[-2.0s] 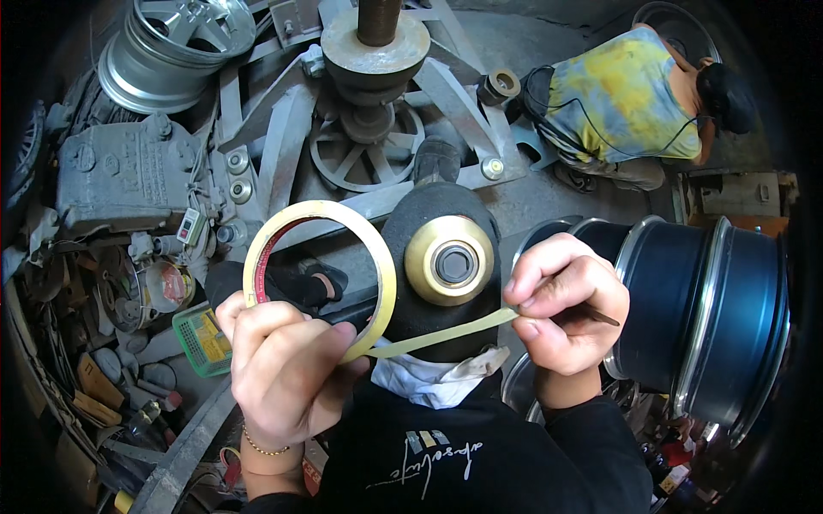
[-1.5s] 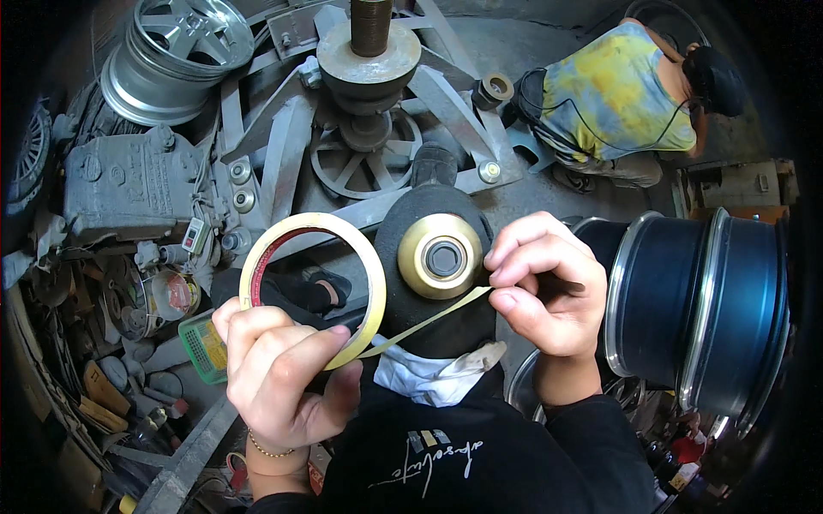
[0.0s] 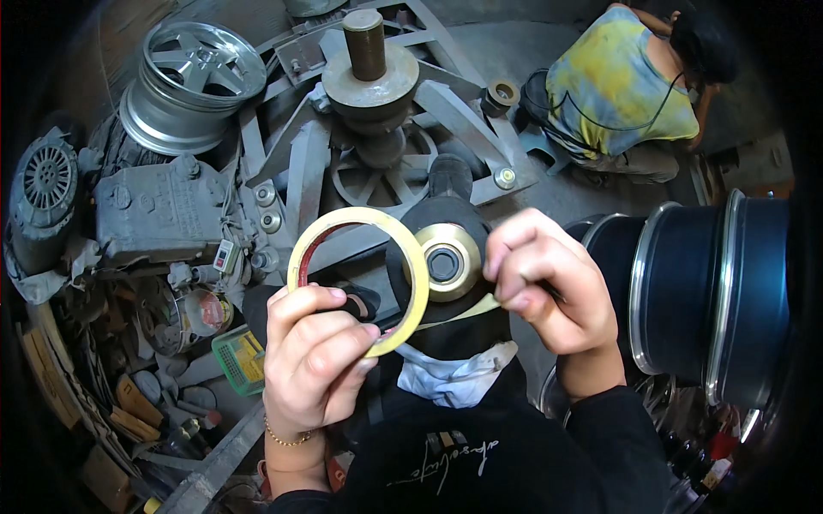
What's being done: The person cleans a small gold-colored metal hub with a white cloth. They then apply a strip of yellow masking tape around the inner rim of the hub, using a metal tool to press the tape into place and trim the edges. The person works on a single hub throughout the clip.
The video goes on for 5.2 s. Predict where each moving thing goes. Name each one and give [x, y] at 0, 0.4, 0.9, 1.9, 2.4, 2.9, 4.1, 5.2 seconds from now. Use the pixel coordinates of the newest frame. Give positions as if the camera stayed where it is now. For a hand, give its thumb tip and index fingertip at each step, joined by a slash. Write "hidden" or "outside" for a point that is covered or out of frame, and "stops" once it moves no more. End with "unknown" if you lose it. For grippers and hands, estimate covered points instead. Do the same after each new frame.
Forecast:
yellow masking tape roll: [358, 281] [334, 264] [344, 271] [347, 247] [340, 240] [349, 230] [336, 255] [334, 230]
left hand: [384, 355]/[374, 330] [361, 319]/[355, 288] [371, 327]/[370, 316] [375, 330]/[393, 302] [366, 315]/[383, 286] [374, 301]/[393, 278] [363, 319]/[375, 301] [365, 280]/[374, 260]
right hand: [500, 305]/[504, 293] [501, 352]/[498, 345] [503, 310]/[504, 299] [491, 289]/[489, 280] [490, 324]/[481, 318] [485, 279]/[473, 271] [482, 279]/[474, 269] [467, 273]/[459, 229]

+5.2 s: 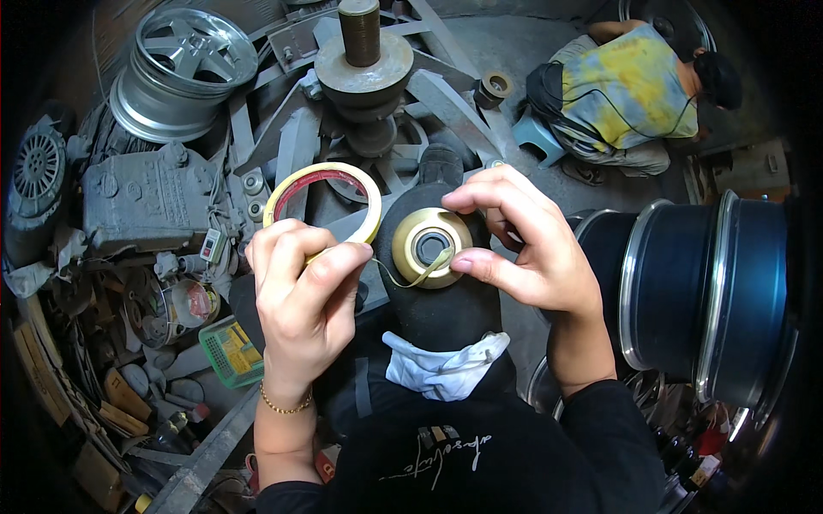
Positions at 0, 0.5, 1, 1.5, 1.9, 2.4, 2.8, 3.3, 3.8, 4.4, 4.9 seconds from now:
yellow masking tape roll: [323, 216] [325, 189] [336, 182] [338, 178] [349, 166] [353, 161] stops
flat metal blade tool: hidden hidden hidden hidden hidden hidden hidden [507, 257] [508, 259] [517, 256] [525, 264]
left hand: [354, 268]/[364, 248] [364, 241]/[372, 220] [369, 231]/[383, 214] [374, 235]/[388, 214] [383, 226]/[400, 205] [388, 217]/[405, 196] [391, 213]/[406, 193] [395, 210]/[410, 189] [396, 210]/[411, 189] [395, 216]/[410, 196] [394, 218]/[408, 198]
right hand: [460, 262]/[453, 217] [458, 258]/[453, 232] [483, 259]/[456, 249] [479, 257]/[453, 246] [475, 257]/[454, 249] [475, 258]/[452, 244] [478, 257]/[452, 245] [480, 257]/[456, 248] [484, 257]/[460, 251] [471, 264]/[461, 247] [480, 265]/[460, 252]

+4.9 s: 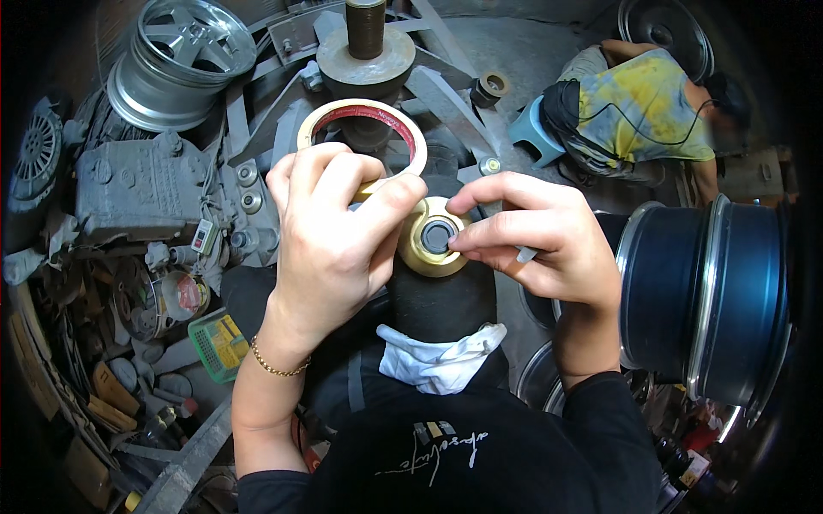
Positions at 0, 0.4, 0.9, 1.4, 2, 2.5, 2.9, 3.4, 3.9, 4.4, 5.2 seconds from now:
yellow masking tape roll: [363, 149] [365, 149] [368, 150] [358, 143] [343, 145] [340, 144] [341, 143] [339, 144] [349, 149] [324, 169] [297, 215]
gold metal hub: [436, 236] [437, 236] [438, 236] [424, 237] [412, 231] [406, 226] [403, 225] [401, 223] [421, 230] [434, 236] [434, 234]
left hand: [396, 207]/[412, 186] [396, 207]/[415, 186] [393, 222]/[413, 192] [375, 206]/[389, 191] [357, 198]/[368, 186] [353, 196]/[359, 185] [353, 196]/[359, 185] [348, 193]/[354, 182] [365, 207]/[384, 188] [361, 225]/[370, 209] [344, 276]/[350, 255]
right hand: [480, 256]/[462, 241] [474, 256]/[462, 239] [471, 257]/[458, 239] [444, 258]/[433, 229] [425, 246]/[414, 219] [420, 242]/[403, 214] [417, 242]/[399, 212] [413, 242]/[397, 211] [437, 247]/[419, 210] [460, 256]/[446, 196] [490, 276]/[507, 223]

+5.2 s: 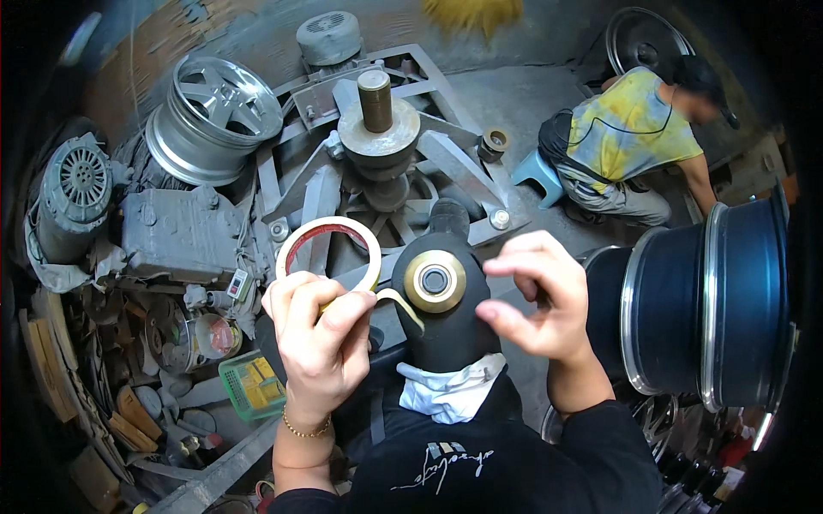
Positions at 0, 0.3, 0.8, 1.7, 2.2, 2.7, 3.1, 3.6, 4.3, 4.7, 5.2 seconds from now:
yellow masking tape roll: [328, 266] [327, 263] [333, 270] [347, 263] [344, 262] [342, 256] [344, 250] stops
flat metal blade tool: hidden hidden hidden [497, 304] [500, 303] [503, 306] [505, 307] [503, 307] [499, 302] [488, 290] [516, 278]
left hand: [365, 315]/[368, 296] [370, 313]/[371, 296] [374, 322]/[377, 304] [379, 311]/[386, 294] [377, 309]/[384, 293] [373, 301]/[379, 284] [373, 289]/[380, 277] [383, 284]/[381, 269] [418, 303]/[386, 277] stops
right hand: [479, 310]/[488, 266] [441, 324]/[456, 300] [461, 296]/[453, 281] [482, 289]/[456, 274] [472, 285]/[454, 278] [484, 288]/[451, 278] [487, 292]/[456, 278] [467, 289]/[452, 279] [469, 292]/[453, 278] [466, 292]/[456, 274] [458, 282]/[453, 251]

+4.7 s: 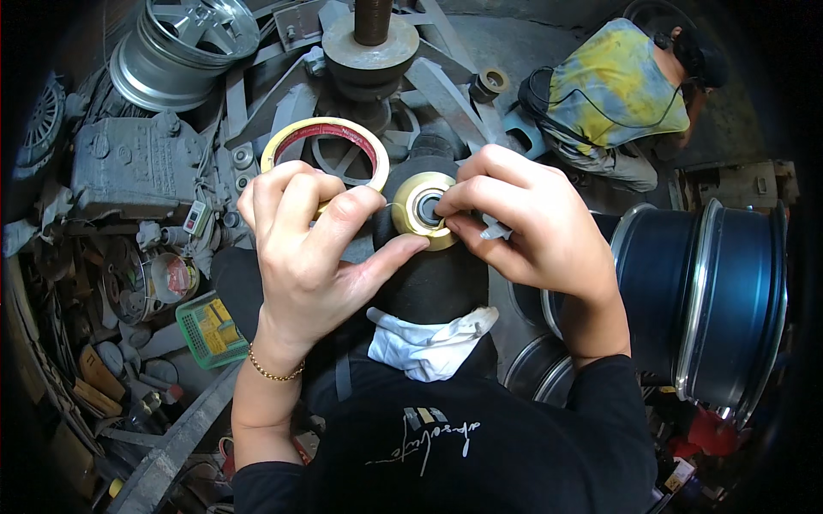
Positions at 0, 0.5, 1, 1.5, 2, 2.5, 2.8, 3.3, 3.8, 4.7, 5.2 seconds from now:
yellow masking tape roll: [324, 166] [323, 164] [315, 162] [314, 161] [317, 162] [313, 170] [310, 172] [310, 175] [308, 179] [311, 249] [301, 232]
flat metal blade tool: [495, 231] [532, 221] [571, 210] [570, 246] [586, 244] [548, 256] [546, 249] [530, 255] [531, 258] [529, 256] [523, 269]
left hand: [407, 242]/[370, 203] [404, 243]/[366, 202] [390, 234]/[359, 199] [388, 233]/[357, 198] [390, 236]/[359, 197] [380, 235]/[359, 207] [372, 230]/[357, 211] [368, 231]/[356, 216] [365, 232]/[355, 219] [376, 292]/[370, 282] [355, 269]/[347, 263]
right hand: [467, 230]/[459, 206] [459, 217]/[457, 178] [526, 207]/[519, 135] [581, 230]/[555, 191] [561, 251]/[523, 207] [499, 252]/[492, 220] [494, 250]/[494, 228] [481, 253]/[478, 235] [481, 251]/[475, 235] [480, 250]/[478, 236] [479, 255]/[469, 241]

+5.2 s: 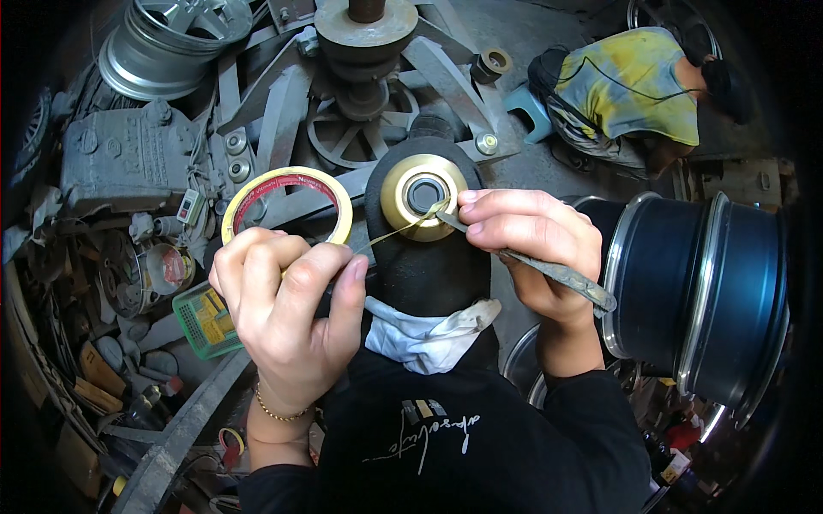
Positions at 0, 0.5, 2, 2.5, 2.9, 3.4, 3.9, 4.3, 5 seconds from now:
yellow masking tape roll: [287, 222] [280, 195] [285, 194] [304, 239] [318, 244] [321, 246] [307, 242] [299, 236] [284, 211]
flat metal blade tool: [530, 261] [534, 251] [564, 246] [534, 265] [523, 273] [521, 267] [518, 267] [516, 274] [519, 274]
left hand: [346, 260]/[337, 255] [351, 233]/[339, 226] [352, 240]/[341, 233] [375, 286]/[365, 279] [386, 297]/[374, 289] [386, 296]/[375, 288] [368, 286]/[358, 280] [363, 275]/[352, 269] [346, 245]/[334, 236]
right hand: [482, 245]/[471, 230] [476, 244]/[476, 229] [506, 251]/[503, 221] [470, 247]/[479, 225] [457, 249]/[469, 232] [455, 244]/[465, 224] [454, 243]/[464, 224] stops

